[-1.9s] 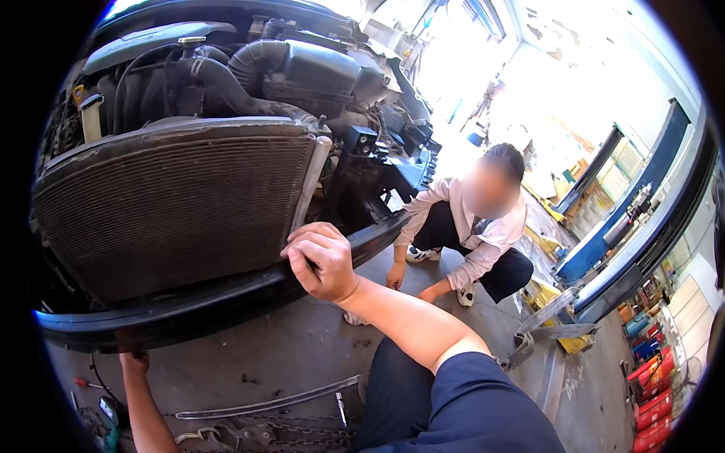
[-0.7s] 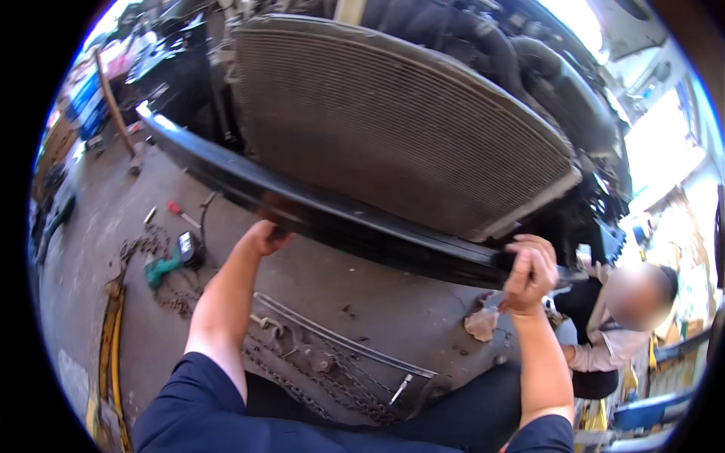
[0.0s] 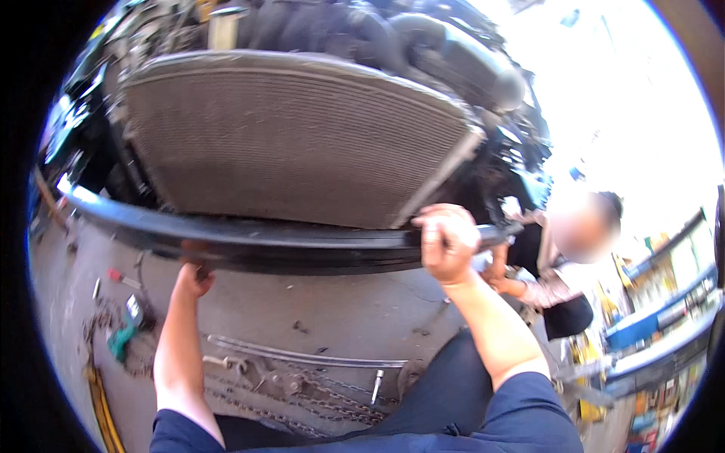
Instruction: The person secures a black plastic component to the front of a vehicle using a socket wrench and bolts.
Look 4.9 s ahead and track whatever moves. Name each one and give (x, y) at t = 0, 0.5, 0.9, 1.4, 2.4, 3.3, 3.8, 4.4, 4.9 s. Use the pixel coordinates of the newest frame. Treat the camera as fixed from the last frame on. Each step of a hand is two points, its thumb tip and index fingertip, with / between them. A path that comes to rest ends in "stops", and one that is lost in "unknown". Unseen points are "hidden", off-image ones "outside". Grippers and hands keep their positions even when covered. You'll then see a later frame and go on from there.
handful of dark bolts: (202, 274) (196, 273) (195, 274) (195, 272) (193, 272) (286, 295) (313, 328) (324, 331) (332, 333)
small bunch of dark bolts and nuts: hidden hidden hidden hidden hidden hidden hidden (322, 317) (346, 313)
left hand: (198, 252)/(203, 257) (193, 249)/(195, 256) (190, 250)/(195, 257) (187, 244)/(194, 258) (190, 249)/(193, 254) (296, 282)/(294, 286) (322, 315)/(322, 318) (318, 313)/(329, 314) (329, 316)/(336, 316)
right hand: (428, 220)/(426, 225) (426, 224)/(426, 229) (429, 222)/(426, 229) (429, 222)/(428, 228) (426, 223)/(427, 229) (393, 335)/(394, 327) (342, 314)/(334, 302) (321, 328)/(315, 324) (348, 323)/(345, 312)

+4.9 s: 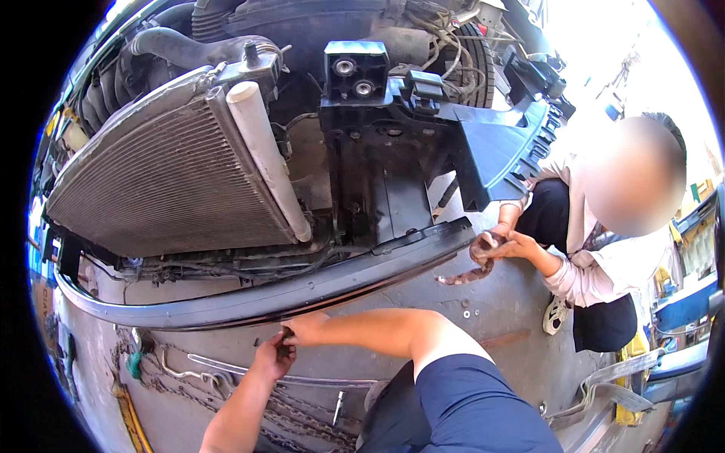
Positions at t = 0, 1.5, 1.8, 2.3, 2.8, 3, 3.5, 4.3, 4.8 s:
handful of dark bolts: (283, 352) (280, 328) (281, 328) (281, 327) (281, 326) (282, 327) (294, 318) (301, 313) (300, 315)
small bunch of dark bolts and nuts: (288, 333) hidden hidden hidden hidden hidden hidden (314, 308) (312, 308)
left hand: (280, 333)/(286, 333) (276, 306)/(284, 311) (279, 309)/(286, 315) (283, 312)/(286, 313) (284, 311)/(285, 311) (287, 312)/(288, 308) (300, 308)/(299, 311) (305, 304)/(308, 309) (303, 303)/(307, 307)
right hand: (287, 345)/(290, 330) (303, 307)/(297, 297) (302, 307)/(299, 298) (303, 307)/(300, 298) (302, 307)/(300, 296) (302, 306)/(300, 293) (313, 305)/(314, 287) (310, 315)/(306, 299) (308, 315)/(304, 300)

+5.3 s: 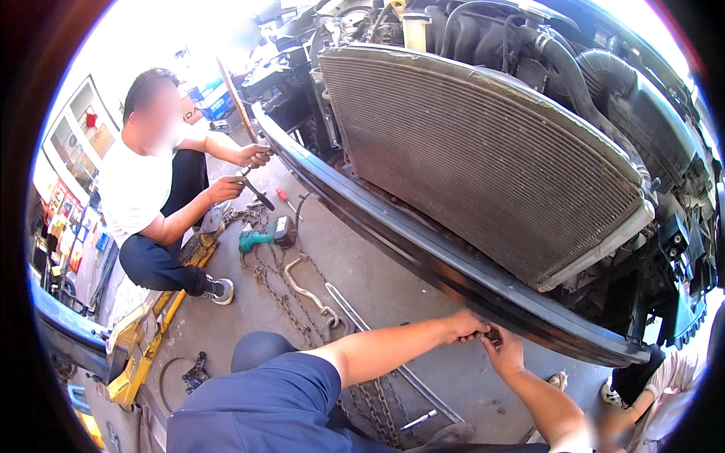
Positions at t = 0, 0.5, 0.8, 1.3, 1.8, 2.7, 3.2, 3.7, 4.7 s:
handful of dark bolts: (476, 334) (476, 333) (477, 335) (476, 333) (477, 333) (476, 333) (475, 333) (473, 334) (459, 325)
small bunch of dark bolts and nuts: (493, 336) (493, 336) (494, 338) (493, 335) (494, 335) (492, 335) (493, 335) (492, 338) (482, 326)
left hand: (489, 328)/(487, 333) (489, 327)/(484, 333) (491, 329)/(485, 335) (490, 326)/(484, 332) (490, 327)/(488, 332) (491, 326)/(486, 332) (488, 327)/(486, 331) (487, 327)/(481, 333) (476, 320)/(473, 321)

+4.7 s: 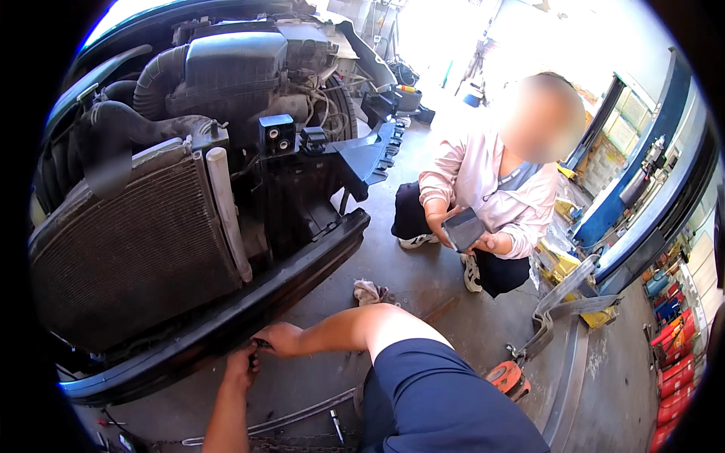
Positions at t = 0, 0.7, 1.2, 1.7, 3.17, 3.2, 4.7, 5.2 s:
small bunch of dark bolts and nuts: (261, 343) (261, 346) (259, 347) (259, 348) (264, 349) (263, 349) (280, 341) (276, 340)
left hand: (254, 344)/(254, 347) (254, 346)/(255, 349) (253, 347)/(253, 350) (253, 348)/(254, 351) (257, 352)/(258, 353) (257, 351)/(259, 353) (239, 344)/(255, 341) (257, 356)/(261, 352)
right hand: (265, 352)/(255, 339) (266, 354)/(258, 343) (264, 354)/(255, 343) (267, 355)/(255, 344) (271, 355)/(260, 345) (272, 355)/(260, 345) (282, 346)/(273, 335) (275, 348)/(275, 339)

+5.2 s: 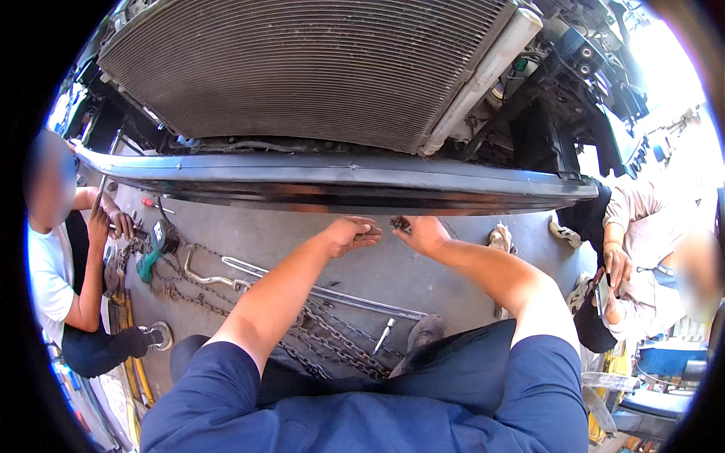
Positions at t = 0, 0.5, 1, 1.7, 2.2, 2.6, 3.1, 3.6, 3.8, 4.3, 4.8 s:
handful of dark bolts: (365, 233) (366, 237) (373, 232) (374, 231) (369, 225) (361, 242) (364, 242) (362, 241) (363, 241) (367, 242) (381, 244)
small bunch of dark bolts and nuts: (401, 224) (389, 235) (394, 222) (390, 226) (391, 215) (401, 235) (404, 234) (399, 232) (401, 233) (402, 233) (412, 238)
left hand: (370, 226)/(376, 224) (372, 221)/(380, 225) (378, 219)/(384, 222) (380, 230)/(389, 225) (372, 228)/(381, 221) (371, 230)/(374, 236) (373, 229)/(377, 237) (371, 229)/(375, 235) (371, 228)/(376, 235) (375, 228)/(379, 235) (390, 229)/(391, 235)
right hand: (395, 231)/(400, 222) (381, 247)/(386, 231) (393, 226)/(394, 214) (380, 241)/(392, 226) (383, 233)/(391, 219) (399, 255)/(404, 243) (401, 252)/(406, 240) (399, 247)/(401, 235) (400, 248)/(403, 236) (401, 247)/(404, 236) (409, 252)/(412, 240)

